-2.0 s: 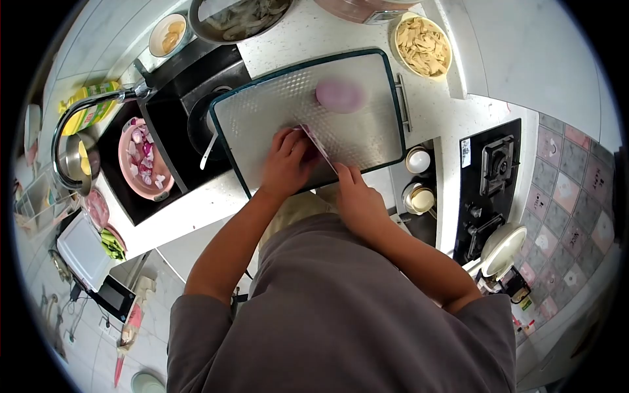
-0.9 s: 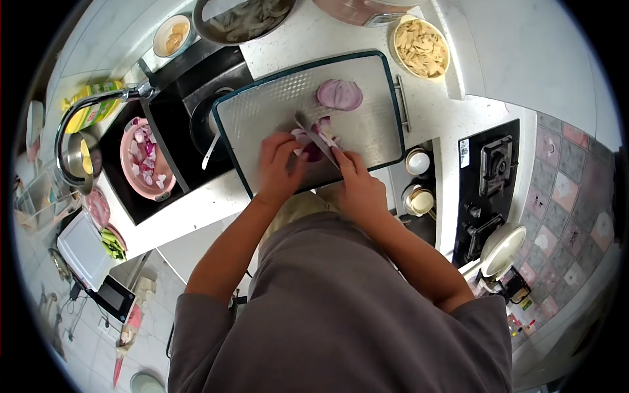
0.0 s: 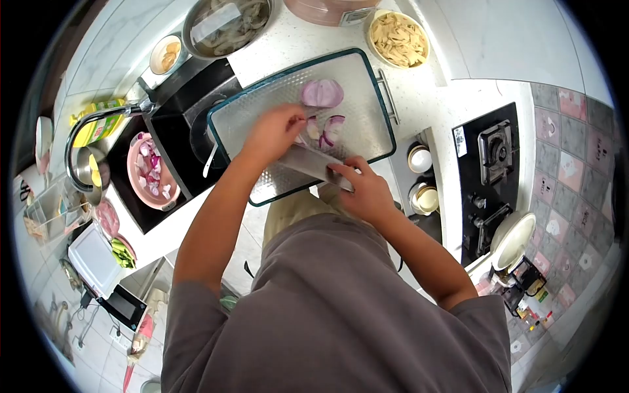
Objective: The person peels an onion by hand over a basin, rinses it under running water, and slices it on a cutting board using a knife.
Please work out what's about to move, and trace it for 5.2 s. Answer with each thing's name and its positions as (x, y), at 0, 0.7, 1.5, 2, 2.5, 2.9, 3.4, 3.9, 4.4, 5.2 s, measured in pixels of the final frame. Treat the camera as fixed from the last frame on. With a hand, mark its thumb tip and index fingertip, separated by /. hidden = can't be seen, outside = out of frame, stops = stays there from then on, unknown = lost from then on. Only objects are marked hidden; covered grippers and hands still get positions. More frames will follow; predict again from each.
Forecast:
steel cleaver: (313, 163) (308, 153) (309, 132) (304, 149) (302, 136) (312, 127) (318, 135) (308, 147) (304, 149) (316, 129)
left hand: (303, 127)/(300, 124) (297, 161)/(300, 148) stops
right hand: (344, 187)/(334, 168) (332, 190)/(323, 165) (324, 167)/(324, 150) (327, 185)/(326, 170) (321, 169)/(322, 153) (325, 166)/(327, 139) (323, 163)/(324, 144) (328, 179)/(323, 154) (326, 181)/(328, 168) (327, 156)/(325, 137)

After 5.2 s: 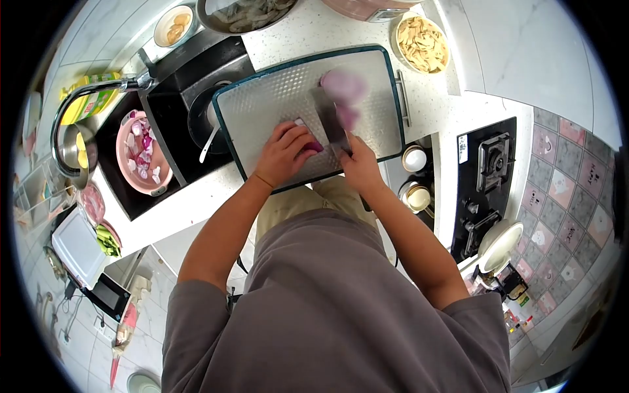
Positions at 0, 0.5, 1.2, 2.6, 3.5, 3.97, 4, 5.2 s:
steel cleaver: (332, 123) (338, 126) (350, 135) (319, 146) (337, 133) (337, 132) (329, 137) (312, 134)
right hand: (341, 151)/(340, 132) (348, 155)/(347, 135) (359, 168)/(362, 138) (343, 186)/(338, 164) (345, 164)/(343, 134) (351, 163)/(351, 152) (347, 168)/(347, 152) (324, 163)/(328, 152)

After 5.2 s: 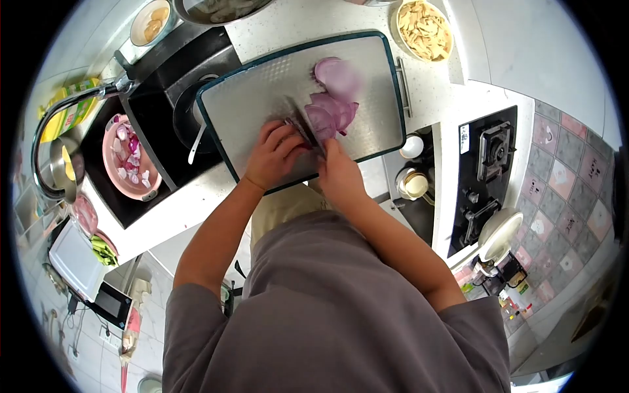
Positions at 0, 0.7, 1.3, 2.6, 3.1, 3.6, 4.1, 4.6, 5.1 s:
steel cleaver: (307, 129) (322, 133) (306, 148) (338, 134) (310, 137) (295, 143) (299, 135) (286, 140) (328, 132)
red onion half: (298, 137) (297, 138) (294, 139) (297, 137) (283, 136) (284, 137) (282, 136) (278, 138) (300, 122)
left hand: (300, 148)/(301, 138) (301, 150)/(300, 141) (297, 150)/(300, 140) (297, 147)/(299, 139) (276, 149)/(268, 143) (286, 153)/(288, 143) (285, 152)/(286, 143) (279, 154)/(283, 144) (301, 145)/(301, 137)
right hand: (321, 160)/(325, 148) (339, 168)/(338, 150) (328, 180)/(328, 167) (344, 169)/(347, 151) (329, 170)/(330, 151) (317, 187)/(315, 163) (313, 172)/(316, 152) (311, 182)/(309, 162) (344, 169)/(346, 147)

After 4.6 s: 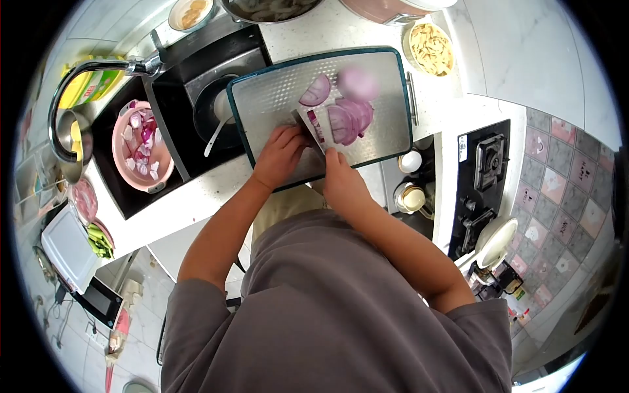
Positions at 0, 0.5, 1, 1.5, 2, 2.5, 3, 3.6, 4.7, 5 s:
steel cleaver: (311, 136) (352, 129) (365, 162) (354, 135) (373, 125) (358, 128) (347, 130) (336, 129) (328, 129) (323, 121)
red onion half: (302, 135) (323, 121) (346, 121) (355, 112) (378, 90) stops
red onion half: (356, 84) (356, 84) (366, 86) (314, 86) (328, 74) (309, 129) stops
left hand: (302, 148)/(307, 139) (323, 142)/(325, 133) (352, 100)/(385, 84) (326, 92)/(318, 69) (347, 84)/(332, 60) (309, 145)/(309, 111) (313, 134)/(303, 120) (315, 144)/(322, 124) stops
right hand: (331, 176)/(330, 157) (364, 163)/(367, 144) (390, 184)/(382, 169) (381, 149)/(373, 139) (407, 136)/(393, 126) (382, 153)/(379, 138) (368, 156)/(366, 140) (364, 173)/(355, 142) (355, 173)/(350, 153) (339, 156)/(338, 140)

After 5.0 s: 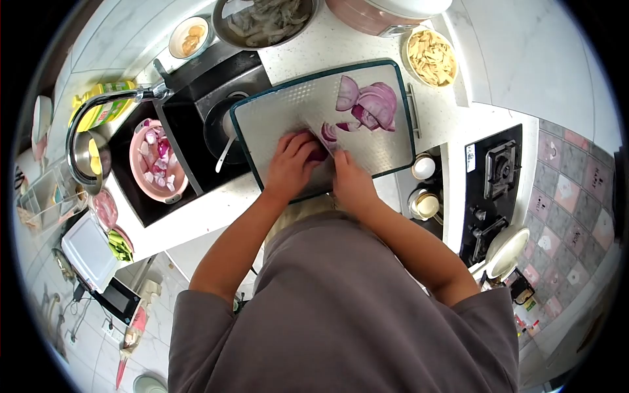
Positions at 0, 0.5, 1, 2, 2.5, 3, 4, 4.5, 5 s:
steel cleaver: (321, 140) (321, 147) (321, 139) (316, 147) (317, 147) (323, 133) (318, 148) (309, 136) (310, 148)
red onion half: (312, 147) (310, 148) (310, 148) (305, 149) (305, 148) (307, 148) (304, 149) (300, 149) (298, 150)
right hand: (338, 174)/(337, 158) (348, 189)/(345, 171) (341, 177)/(342, 158) (336, 187)/(336, 172) (339, 189)/(341, 174) (335, 173)/(338, 154) (336, 186)/(340, 172) (323, 173)/(325, 161) (332, 187)/(332, 176)

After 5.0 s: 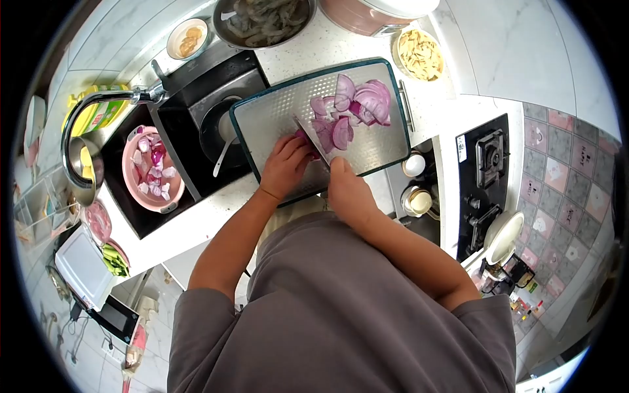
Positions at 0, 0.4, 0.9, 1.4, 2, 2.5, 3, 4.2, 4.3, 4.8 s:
steel cleaver: (313, 143) (316, 130) (310, 142) (312, 132) (310, 145) (304, 140) (315, 130) (347, 159) (350, 160) (364, 161)
red onion half: (301, 146) (301, 146) (300, 147) (299, 147) (298, 149) (298, 149) (305, 150) (319, 141) (324, 138) (336, 121)
left hand: (308, 157)/(310, 147) (310, 158)/(312, 149) (309, 157)/(311, 147) (307, 158)/(309, 148) (307, 157)/(309, 147) (306, 157)/(308, 146) (309, 156)/(311, 144) (343, 154)/(341, 140) (346, 158)/(346, 145) (344, 123)/(347, 116)
right hand: (336, 180)/(336, 170) (328, 169)/(332, 156) (336, 184)/(337, 173) (328, 169)/(332, 158) (333, 183)/(334, 172) (324, 177)/(325, 166) (331, 168)/(336, 156) (364, 168)/(366, 148) (367, 173)/(367, 154) (398, 188)/(388, 164)

